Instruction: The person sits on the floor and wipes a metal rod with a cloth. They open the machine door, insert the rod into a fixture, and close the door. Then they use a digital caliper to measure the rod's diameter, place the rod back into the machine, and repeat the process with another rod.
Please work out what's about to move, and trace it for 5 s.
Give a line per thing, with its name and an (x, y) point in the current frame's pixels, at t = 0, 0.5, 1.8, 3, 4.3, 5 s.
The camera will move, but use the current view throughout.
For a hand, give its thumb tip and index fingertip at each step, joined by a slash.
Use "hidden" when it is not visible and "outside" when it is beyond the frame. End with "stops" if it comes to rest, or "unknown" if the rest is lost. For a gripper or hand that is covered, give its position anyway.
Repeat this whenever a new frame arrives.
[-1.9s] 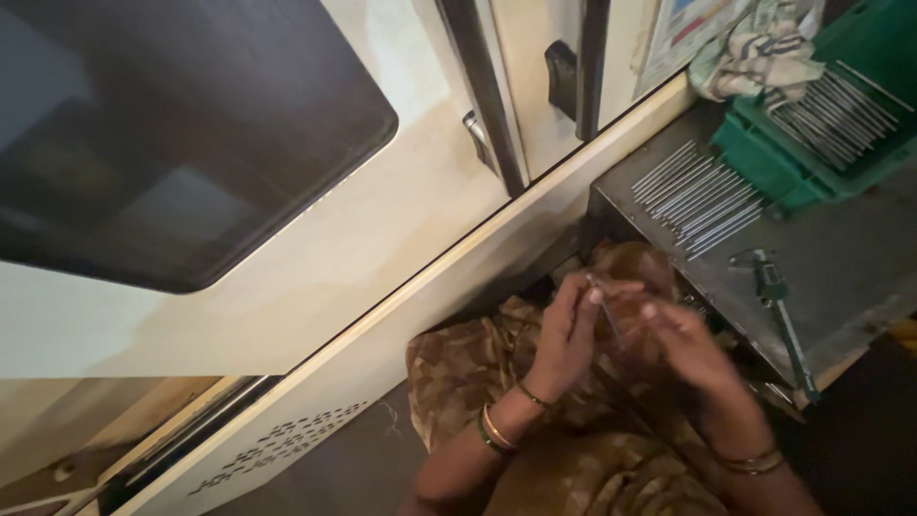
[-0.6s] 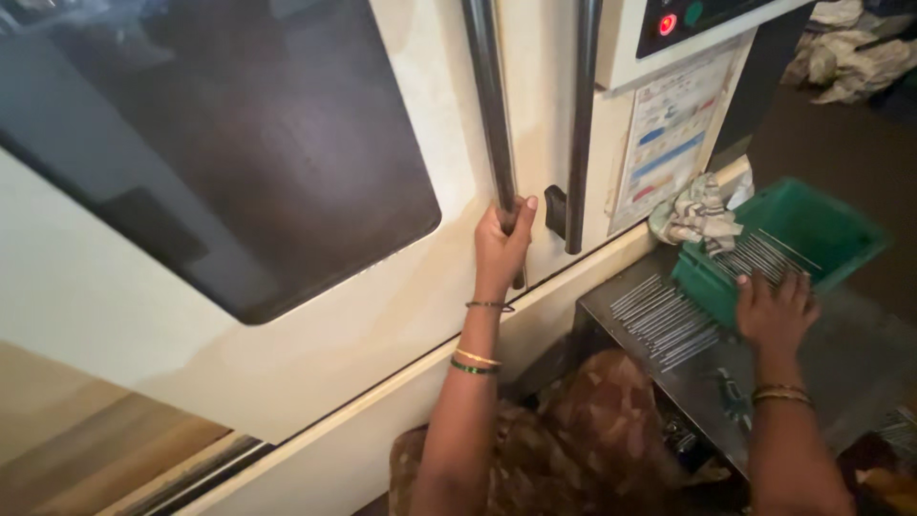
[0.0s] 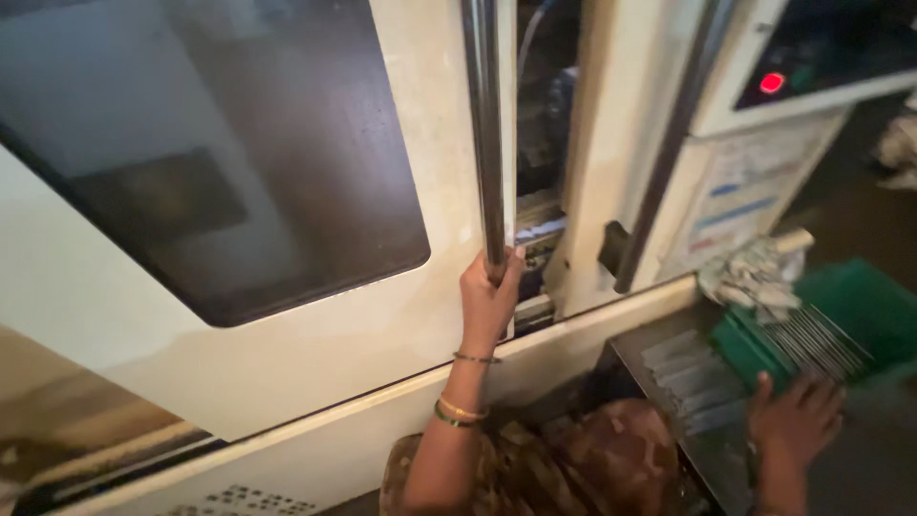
cream sliding machine door with window: (294, 208) (162, 257) outside outside (16, 263) (187, 207)
thin metal rod: hidden hidden (375, 154) (371, 157) (353, 160) hidden
left hand: (519, 251)/(514, 263) (394, 285)/(394, 293) (283, 329)/(280, 352) (269, 335)/(269, 344) (303, 330)/(300, 352) (427, 285)/(419, 291)
right hand: (763, 367)/(807, 370) (529, 342)/(532, 325) (378, 140)/(375, 140) (362, 158)/(373, 119) (375, 177)/(355, 141) (765, 77)/(770, 71)

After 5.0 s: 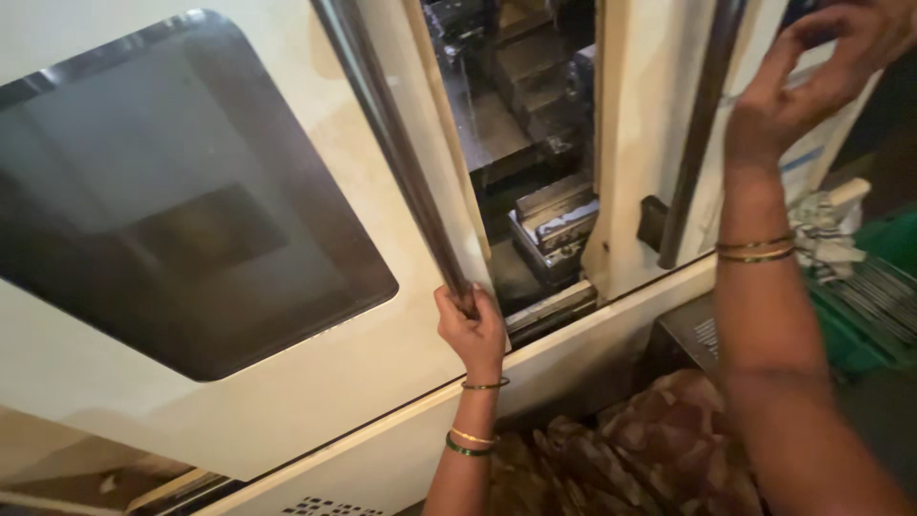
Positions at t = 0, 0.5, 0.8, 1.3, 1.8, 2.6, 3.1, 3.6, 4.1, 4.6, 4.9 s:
cream sliding machine door with window: (251, 236) (331, 208) (366, 195) (393, 190) (407, 197) (394, 182) stops
striped white cloth: (822, 236) (822, 236) (822, 236) (808, 200) (804, 228) (688, 449) (750, 453) (713, 465) (559, 395) (580, 385) (615, 381)
left hand: (475, 283)/(468, 290) (570, 255)/(549, 248) (606, 245)/(582, 231) (617, 239)/(595, 228) (613, 275)/(583, 242) (722, 470)/(722, 451) (728, 483)/(714, 396) (709, 477)/(670, 417) (599, 415)/(576, 392) (622, 420)/(612, 396) (665, 434)/(640, 400)
right hand: (797, 30)/(803, 23) (787, 123)/(777, 110) (841, 119)/(810, 108) (759, 245)/(785, 207) (798, 251)/(812, 233) (684, 315)/(690, 300) (727, 326)/(703, 295) (637, 355)/(634, 347) (575, 442)/(576, 395) (623, 406)/(596, 393) (670, 383)/(631, 378)

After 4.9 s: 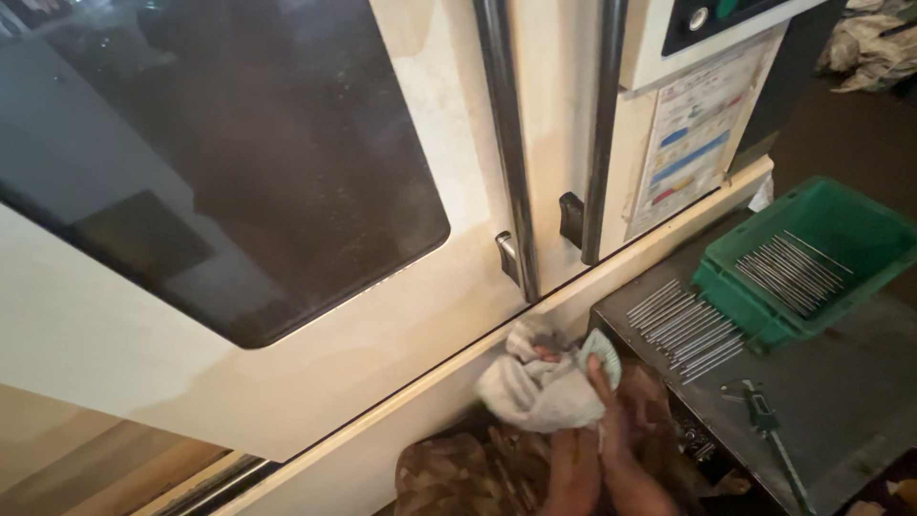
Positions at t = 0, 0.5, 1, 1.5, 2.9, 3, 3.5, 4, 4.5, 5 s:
striped white cloth: (545, 381) (542, 375) (529, 386) (529, 396) (736, 257) (734, 225) (726, 219) (718, 230) (696, 243) (696, 243)
left hand: (599, 422)/(576, 389) (527, 395)/(527, 372) (507, 392)/(516, 375) (518, 394)/(527, 392) (538, 317)/(523, 285) (524, 269)/(491, 235) (532, 226)/(524, 229) (529, 234)/(521, 232) (524, 235)/(516, 232) (524, 240)/(514, 236)
right hand: (600, 372)/(565, 369) (578, 412)/(546, 380) (526, 459)/(523, 424) (516, 465)/(516, 437) (774, 245)/(768, 236) (783, 201)/(779, 186) (686, 225)/(709, 194) (675, 249)/(695, 227) (528, 373)/(536, 370) (525, 358)/(529, 357)

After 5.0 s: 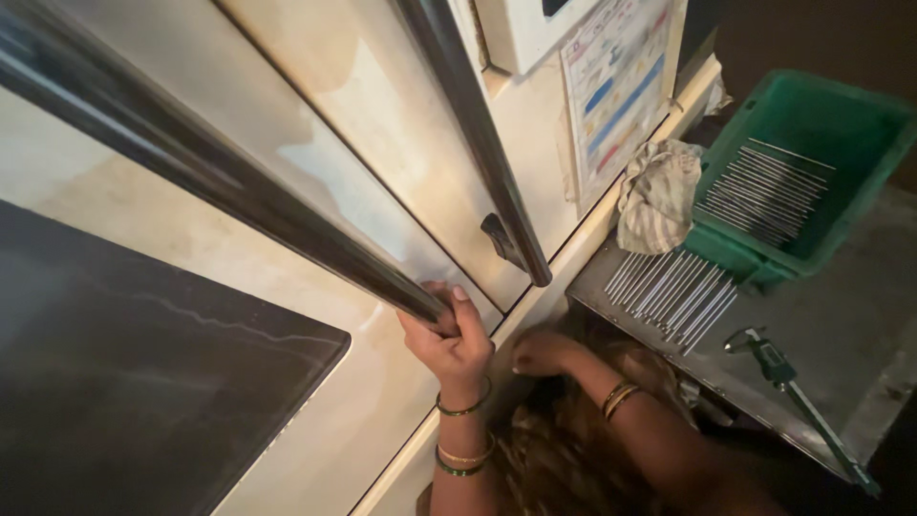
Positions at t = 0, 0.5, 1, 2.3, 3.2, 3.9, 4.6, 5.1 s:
cream sliding machine door with window: (186, 322) (179, 333) (197, 346) (206, 337) (205, 337) (207, 341) stops
left hand: (456, 290)/(442, 288) (459, 286)/(443, 282) (463, 278)/(447, 277) stops
right hand: (511, 373)/(515, 367) (511, 358)/(533, 364) (519, 338)/(525, 339) (579, 263)/(551, 275) (575, 264)/(552, 291) (552, 283)/(527, 305) (539, 309)/(519, 320) (536, 307)/(532, 334)

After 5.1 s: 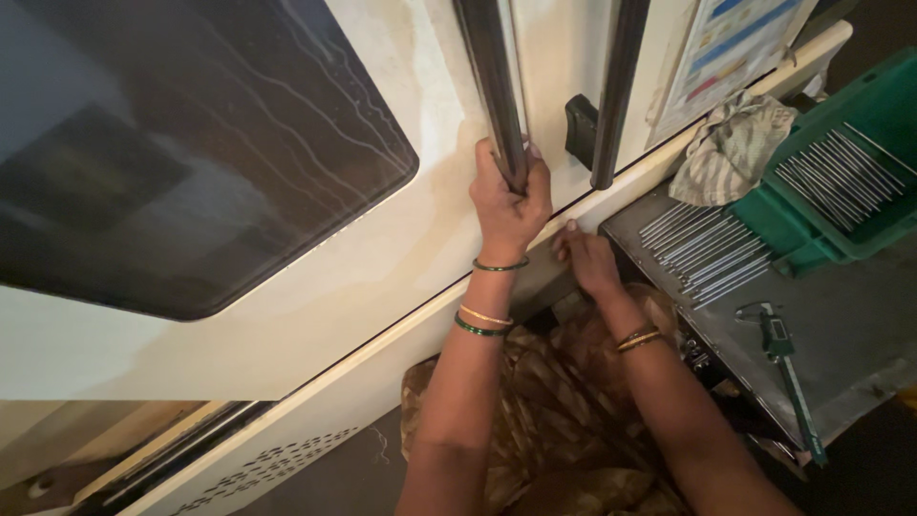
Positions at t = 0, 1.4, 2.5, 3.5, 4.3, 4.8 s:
cream sliding machine door with window: (277, 155) (277, 155) (262, 139) (266, 142) stops
right hand: (572, 222)/(558, 249) (559, 239)/(553, 237) (586, 216)/(592, 212) (571, 225)/(569, 213) (544, 251)/(548, 231) (545, 251)/(551, 232)

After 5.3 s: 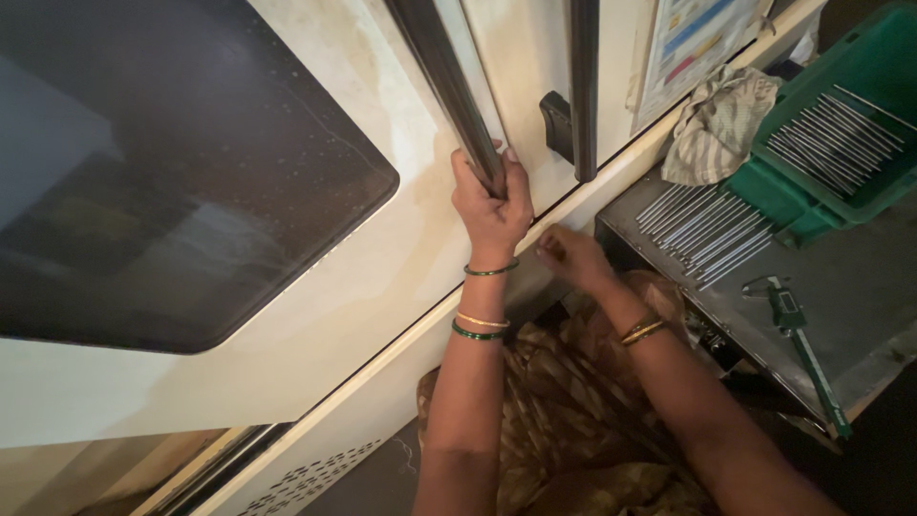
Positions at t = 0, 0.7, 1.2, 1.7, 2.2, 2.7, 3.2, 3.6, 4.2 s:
right hand: (538, 255)/(544, 246) (528, 269)/(525, 241) (525, 279)/(532, 271) (530, 271)/(538, 260) (532, 269)/(540, 257) (530, 270)/(532, 263) (531, 270)/(536, 264) (542, 261)/(538, 255) (543, 264)/(551, 256)

